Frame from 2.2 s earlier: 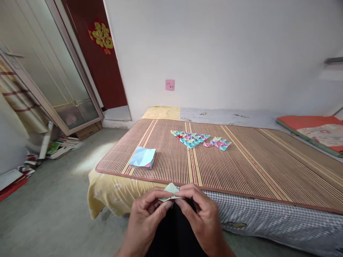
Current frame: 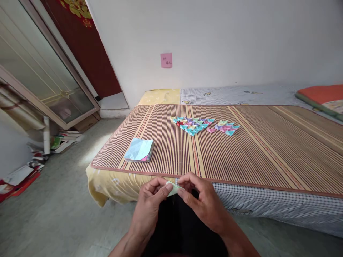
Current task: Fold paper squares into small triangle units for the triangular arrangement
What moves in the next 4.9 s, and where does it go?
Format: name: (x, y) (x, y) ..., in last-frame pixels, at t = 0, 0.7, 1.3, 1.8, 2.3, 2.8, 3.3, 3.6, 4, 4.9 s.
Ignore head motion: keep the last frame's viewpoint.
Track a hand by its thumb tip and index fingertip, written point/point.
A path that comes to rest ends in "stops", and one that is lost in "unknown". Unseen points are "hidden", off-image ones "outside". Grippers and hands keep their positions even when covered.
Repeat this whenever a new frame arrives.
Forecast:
light green folded paper: (173, 188) (174, 197) (174, 187) (173, 186) (177, 191) (178, 193) (176, 186) (177, 185) (178, 183) (183, 185)
left hand: (174, 184)/(171, 190) (179, 184)/(176, 193) (173, 179)/(170, 188) (170, 177)/(168, 187) (175, 181)/(173, 190) (178, 184)/(177, 191) (174, 180)/(174, 196) (175, 182)/(177, 190) (175, 182)/(177, 188) (177, 183)/(184, 190)
right hand: (177, 188)/(179, 191) (179, 188)/(189, 201) (168, 195)/(170, 202) (166, 198)/(174, 208) (175, 188)/(180, 199) (183, 181)/(189, 198) (182, 182)/(182, 192) (178, 186)/(179, 188) (180, 184)/(180, 187) (186, 184)/(176, 179)

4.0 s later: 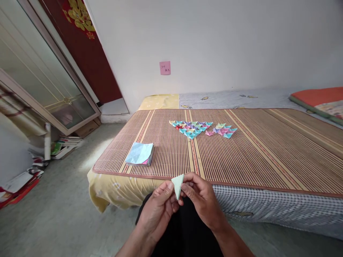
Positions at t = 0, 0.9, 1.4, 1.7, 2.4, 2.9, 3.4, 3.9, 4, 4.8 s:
light green folded paper: (178, 184) (183, 186) (176, 186) (174, 185) (174, 188) (176, 187) (177, 189) (177, 192) (179, 194) (179, 193)
left hand: (176, 183)/(178, 189) (177, 184)/(184, 191) (178, 185)/(181, 181) (172, 185)/(170, 176) (177, 190)/(172, 194) (175, 189)/(175, 192) (177, 188)/(173, 194) (177, 190)/(172, 190) (178, 191)/(173, 188) (185, 192)/(182, 200)
right hand: (180, 185)/(180, 188) (186, 185)/(176, 180) (184, 191)/(177, 189) (183, 190)/(176, 189) (180, 189)/(177, 190) (182, 187)/(182, 192) (181, 187)/(185, 195) (179, 188)/(178, 188) (178, 189)/(178, 193) (181, 186)/(182, 195)

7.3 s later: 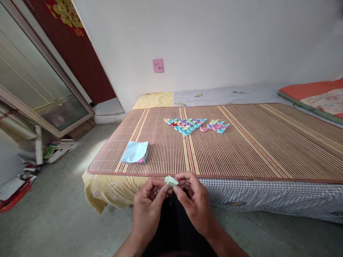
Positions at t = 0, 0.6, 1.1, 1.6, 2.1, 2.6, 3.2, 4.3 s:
light green folded paper: (171, 181) (171, 181) (172, 182) (171, 184) (172, 185) (172, 185) (175, 189) (175, 196)
left hand: (168, 185)/(169, 189) (170, 185)/(169, 189) (172, 185)/(170, 190) (173, 184)/(173, 189) (174, 185)/(174, 195) (173, 185)/(171, 197) (172, 189)/(169, 205) (170, 192)/(168, 199)
right hand: (175, 186)/(175, 183) (178, 183)/(175, 187) (176, 184)/(176, 188) (177, 183)/(179, 185) (176, 184)/(178, 194) (177, 186)/(180, 197) (176, 192)/(186, 205) (177, 199)/(175, 197)

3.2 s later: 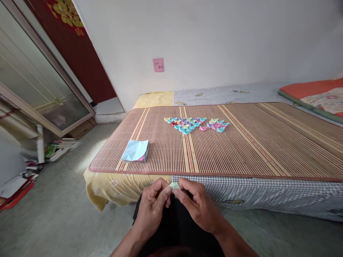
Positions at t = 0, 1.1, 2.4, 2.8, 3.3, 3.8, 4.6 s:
light green folded paper: (174, 186) (174, 192) (169, 185) (168, 182) (173, 183) (173, 188) (173, 189)
left hand: (171, 185)/(168, 201) (169, 189)/(168, 195) (173, 183)/(174, 180) (174, 184)/(172, 175) (174, 184)/(176, 178) (173, 182)/(177, 183) (167, 180)/(175, 180)
right hand: (175, 188)/(185, 201) (176, 195)/(174, 193) (179, 187)/(174, 186) (176, 187)/(171, 189) (179, 184)/(173, 185) (179, 186)/(174, 188) (180, 187)/(173, 182)

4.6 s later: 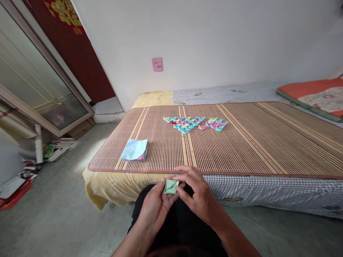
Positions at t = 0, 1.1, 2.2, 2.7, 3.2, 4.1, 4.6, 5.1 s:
right hand: (179, 184)/(172, 180) (175, 182)/(171, 187) (176, 188)/(169, 186) (176, 185)/(171, 190) (186, 178)/(185, 184) (182, 183)/(185, 190) (184, 187)/(173, 186) (183, 188)/(174, 189)

